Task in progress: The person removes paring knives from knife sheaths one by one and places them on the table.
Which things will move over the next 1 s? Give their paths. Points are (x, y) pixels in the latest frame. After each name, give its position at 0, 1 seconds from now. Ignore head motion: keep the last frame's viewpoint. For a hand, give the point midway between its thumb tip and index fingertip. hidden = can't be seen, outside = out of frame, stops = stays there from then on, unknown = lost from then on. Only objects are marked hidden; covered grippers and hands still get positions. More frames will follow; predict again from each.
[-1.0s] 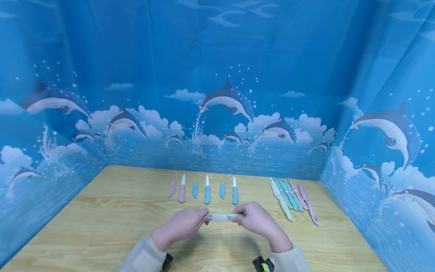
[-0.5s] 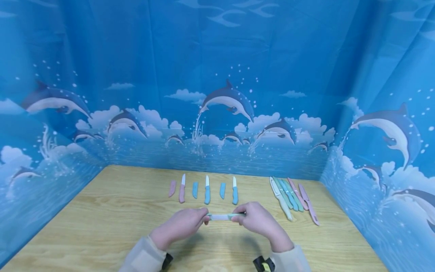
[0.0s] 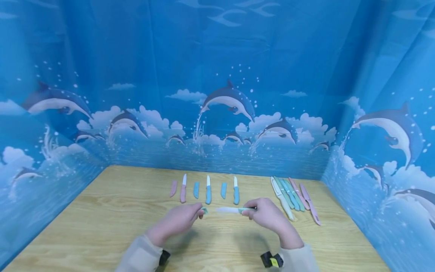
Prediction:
green paring knife with white blade: (239, 211) (208, 185)
green knife sheath: (204, 211) (173, 190)
left hand: (203, 215) (173, 191)
right hand: (240, 213) (211, 191)

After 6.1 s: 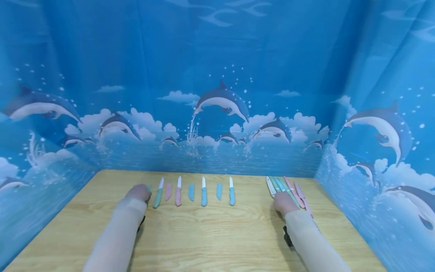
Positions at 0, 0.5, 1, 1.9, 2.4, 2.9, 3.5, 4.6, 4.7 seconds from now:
cream knife with steel blade: hidden hidden (278, 192) (245, 204) (237, 215) (234, 217) stops
cream knife sheath: hidden hidden (269, 181) (227, 194) (222, 211) (221, 215) (220, 218) stops

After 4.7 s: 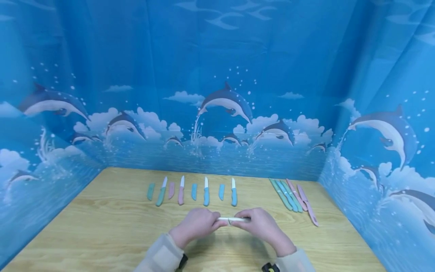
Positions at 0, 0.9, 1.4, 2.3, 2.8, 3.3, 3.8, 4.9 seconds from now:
right hand: (230, 223) (232, 222) (232, 225) (234, 223) (235, 223) (235, 223) (238, 222) (240, 221)

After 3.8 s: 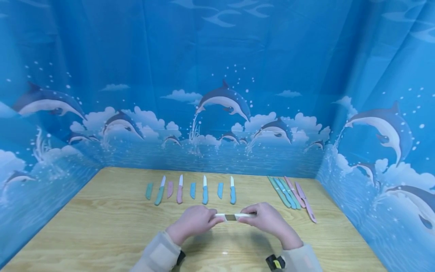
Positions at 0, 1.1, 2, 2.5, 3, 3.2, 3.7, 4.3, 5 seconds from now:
right hand: (237, 220) (239, 219) (241, 219) (242, 219) (243, 218) (243, 218) (245, 218) stops

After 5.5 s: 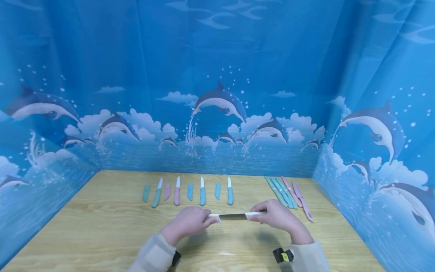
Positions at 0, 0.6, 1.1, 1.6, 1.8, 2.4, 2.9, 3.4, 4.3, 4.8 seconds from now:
cream knife with steel blade: (247, 215) (260, 199) (264, 190) (262, 187) (262, 189) (262, 192) stops
cream knife sheath: (214, 216) (201, 207) (233, 192) (247, 182) (249, 184) (250, 185) (250, 186) (246, 185) (246, 184) (246, 195)
green paring knife with white blade: (280, 197) (280, 197) (280, 197) (280, 197) (280, 197) (280, 197) (280, 197) (271, 181) (274, 184) (269, 181)
green knife sheath: (269, 183) (269, 183) (269, 183) (269, 183) (269, 183) (269, 183) (269, 183) (268, 180) (269, 180) (262, 177)
left hand: (212, 223) (204, 213) (227, 196) (242, 192) (246, 194) (250, 198) (248, 198) (247, 198) (247, 197) (251, 191)
right hand: (248, 218) (262, 203) (267, 198) (264, 195) (263, 195) (263, 202) (262, 202) (275, 194) (278, 199) unknown

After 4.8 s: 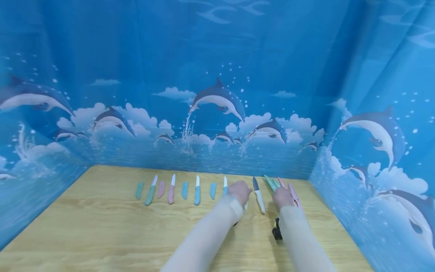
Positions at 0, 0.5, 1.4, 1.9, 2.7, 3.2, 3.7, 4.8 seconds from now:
green paring knife with white blade: (268, 189) (263, 185) (231, 218) (226, 225) stops
green knife sheath: (259, 179) (253, 175) (219, 215) (214, 224) (210, 224) (210, 225) stops
left hand: (247, 192) (237, 180) (219, 218) (215, 227) (211, 229) stops

